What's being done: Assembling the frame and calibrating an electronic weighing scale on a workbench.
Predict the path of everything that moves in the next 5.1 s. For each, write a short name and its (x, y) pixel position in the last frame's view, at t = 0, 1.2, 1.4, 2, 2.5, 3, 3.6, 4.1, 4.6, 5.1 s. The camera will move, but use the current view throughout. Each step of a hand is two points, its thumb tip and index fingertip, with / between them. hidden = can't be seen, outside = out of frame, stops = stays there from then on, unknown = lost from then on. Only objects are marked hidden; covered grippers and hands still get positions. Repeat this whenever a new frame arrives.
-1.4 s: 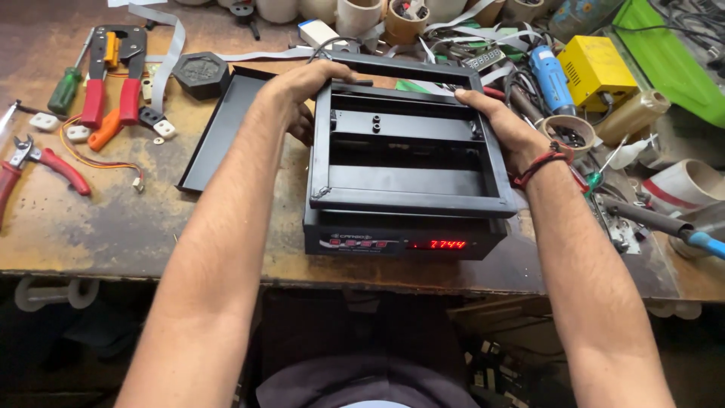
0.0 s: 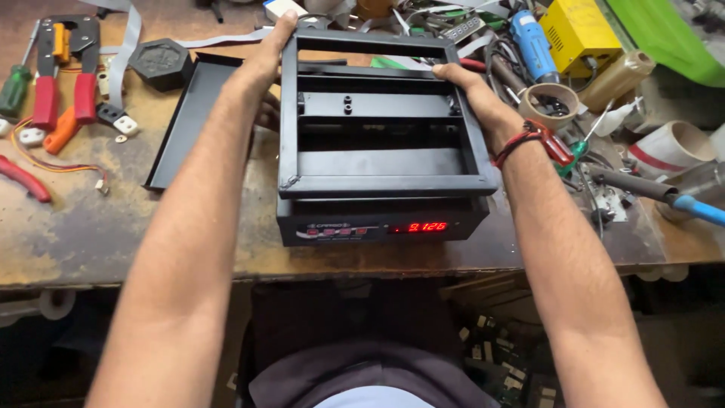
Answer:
left hand: (292, 12)/(292, 45) (323, 28)/(297, 45) (333, 17)/(322, 33) (333, 24)/(318, 34) (326, 9)/(309, 31) (316, 17)/(317, 38) (314, 9)/(309, 30) (312, 20)/(310, 38) (295, 104)/(311, 111) (311, 141)/(300, 119)
right hand: (438, 70)/(426, 91) (440, 74)/(427, 90) (437, 73)/(426, 90) (436, 72)/(426, 86) (435, 72)/(424, 85) (434, 66)/(423, 81) (434, 69)/(421, 85) (435, 74)/(425, 89) (460, 75)/(433, 91) (501, 192)/(477, 160)

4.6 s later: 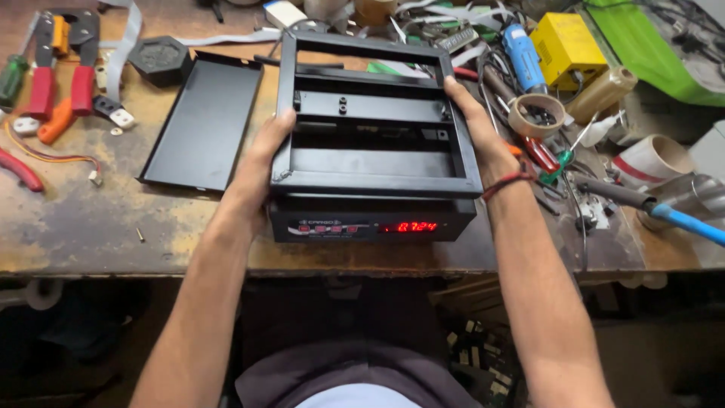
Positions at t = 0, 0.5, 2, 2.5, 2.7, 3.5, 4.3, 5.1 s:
left hand: (286, 108)/(302, 114) (300, 144)/(291, 121) (326, 48)/(319, 70) (309, 66)/(299, 77) (307, 62)/(302, 75) (311, 26)/(294, 55) (299, 20)/(285, 47) (229, 182)/(237, 170)
right hand: (449, 83)/(422, 97) (485, 197)/(463, 166) (475, 193)/(452, 164) (499, 189)/(456, 157) (510, 182)/(460, 154) (410, 67)/(411, 89) (433, 59)/(409, 81) (455, 233)/(462, 196)

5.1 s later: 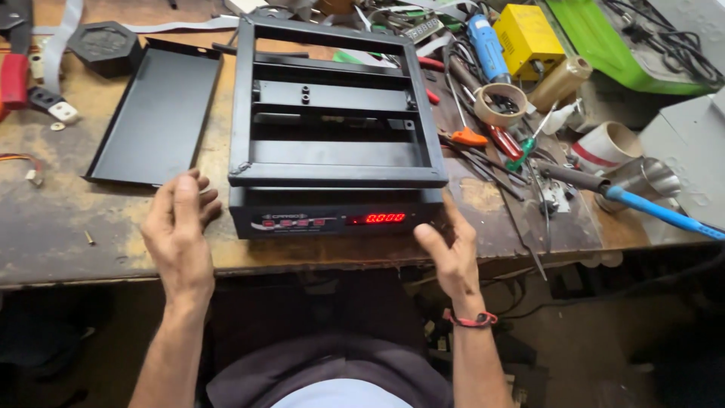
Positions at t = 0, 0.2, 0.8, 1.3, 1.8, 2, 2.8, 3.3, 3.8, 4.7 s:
left hand: (187, 181)/(198, 169) (221, 201)/(221, 185) (271, 252)/(231, 184) (286, 237)/(225, 180) (271, 231)/(239, 176) (272, 231)/(244, 179) (272, 230)/(232, 182) (274, 230)/(236, 178) (274, 230)/(235, 178) (282, 232)/(236, 177)
right hand: (424, 225)/(431, 188) (406, 239)/(424, 198) (401, 234)/(425, 202) stops

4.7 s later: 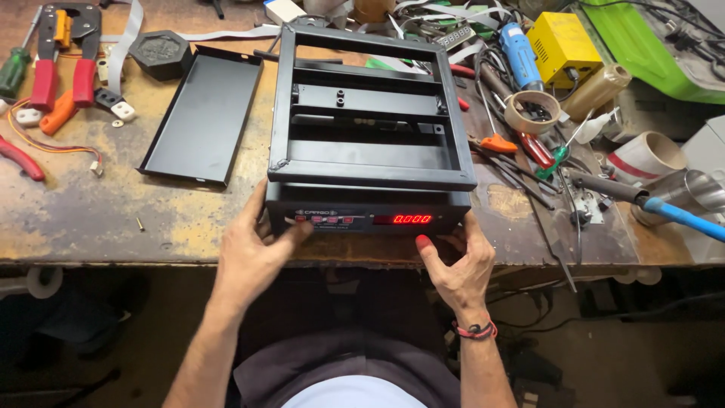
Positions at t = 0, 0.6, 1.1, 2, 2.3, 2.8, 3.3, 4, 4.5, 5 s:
left hand: (311, 227)/(271, 173) (352, 270)/(334, 229) (368, 269)/(344, 223) (369, 268)/(342, 222) (369, 269)/(343, 223) (370, 270)/(345, 223) (362, 271)/(344, 221) (337, 228)/(247, 181) (355, 224)/(264, 172) (351, 223)/(264, 174)

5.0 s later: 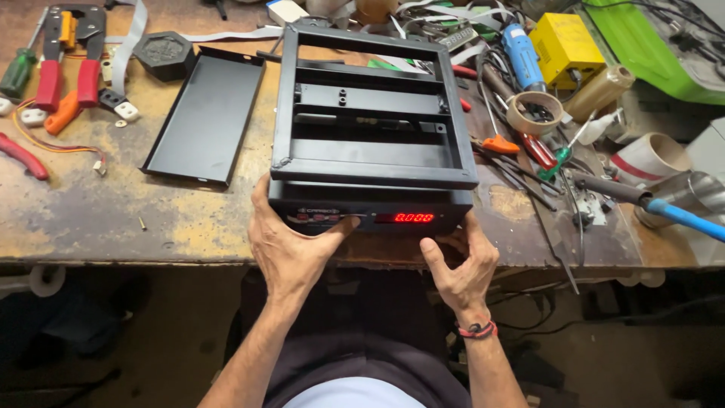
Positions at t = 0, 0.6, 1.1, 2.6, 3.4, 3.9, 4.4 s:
left hand: (353, 221)/(267, 171) (352, 220)/(269, 171) (351, 220)/(267, 171) (260, 109)/(264, 132) (308, 60)/(313, 87) (315, 54)/(306, 74) (310, 52)/(285, 62)
right hand: (423, 237)/(454, 200) (423, 236)/(456, 200) (422, 236)/(455, 199) (490, 212)/(461, 216) (477, 213)/(454, 215) (468, 217)/(456, 211) (465, 217)/(458, 208)

